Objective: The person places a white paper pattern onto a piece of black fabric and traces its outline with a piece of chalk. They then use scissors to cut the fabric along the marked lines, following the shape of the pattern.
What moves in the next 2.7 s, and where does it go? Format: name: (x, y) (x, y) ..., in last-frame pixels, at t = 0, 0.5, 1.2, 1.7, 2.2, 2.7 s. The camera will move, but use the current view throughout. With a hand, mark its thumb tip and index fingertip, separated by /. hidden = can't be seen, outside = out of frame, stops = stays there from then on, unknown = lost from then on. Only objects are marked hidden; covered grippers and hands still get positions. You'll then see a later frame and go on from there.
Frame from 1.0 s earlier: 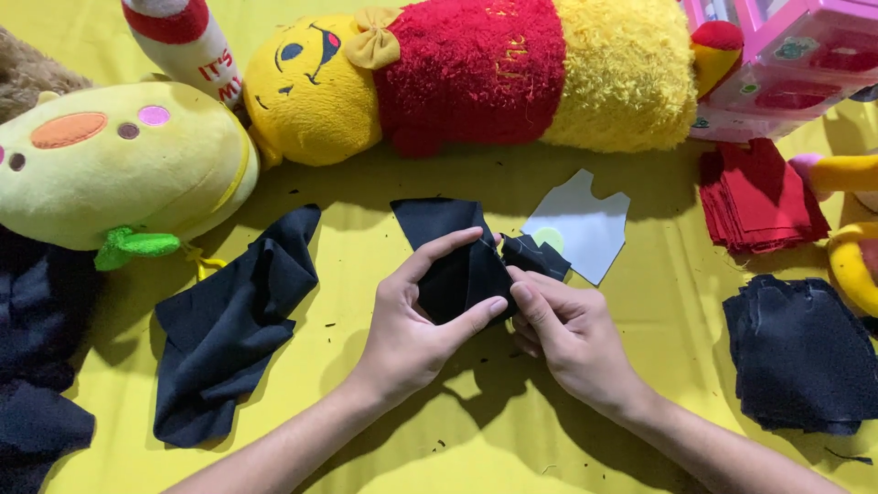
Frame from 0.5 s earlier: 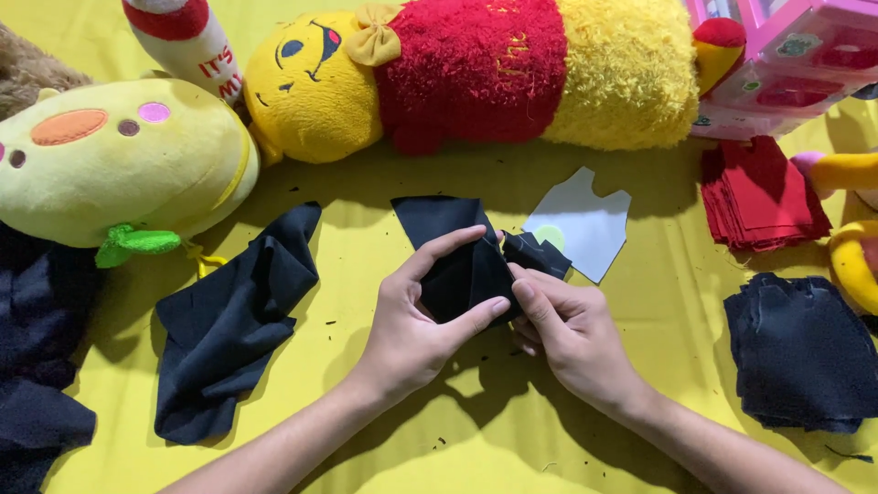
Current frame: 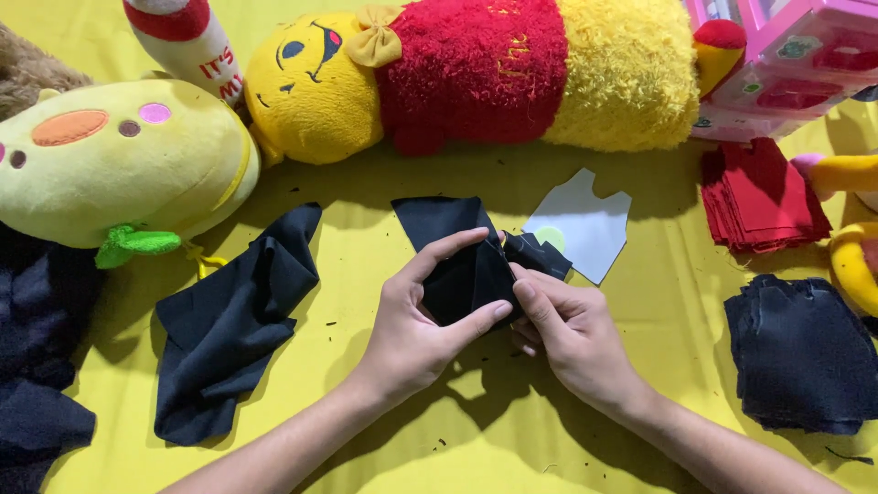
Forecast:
left hand: (508, 305)/(487, 232) (509, 305)/(489, 233) (509, 307)/(490, 234) (475, 268)/(456, 213) (475, 272)/(460, 221) (465, 262)/(465, 231)
right hand: (521, 287)/(518, 334) (519, 285)/(505, 327) (524, 283)/(531, 334) (523, 289)/(481, 289) (532, 284)/(531, 333) (530, 291)/(493, 309)

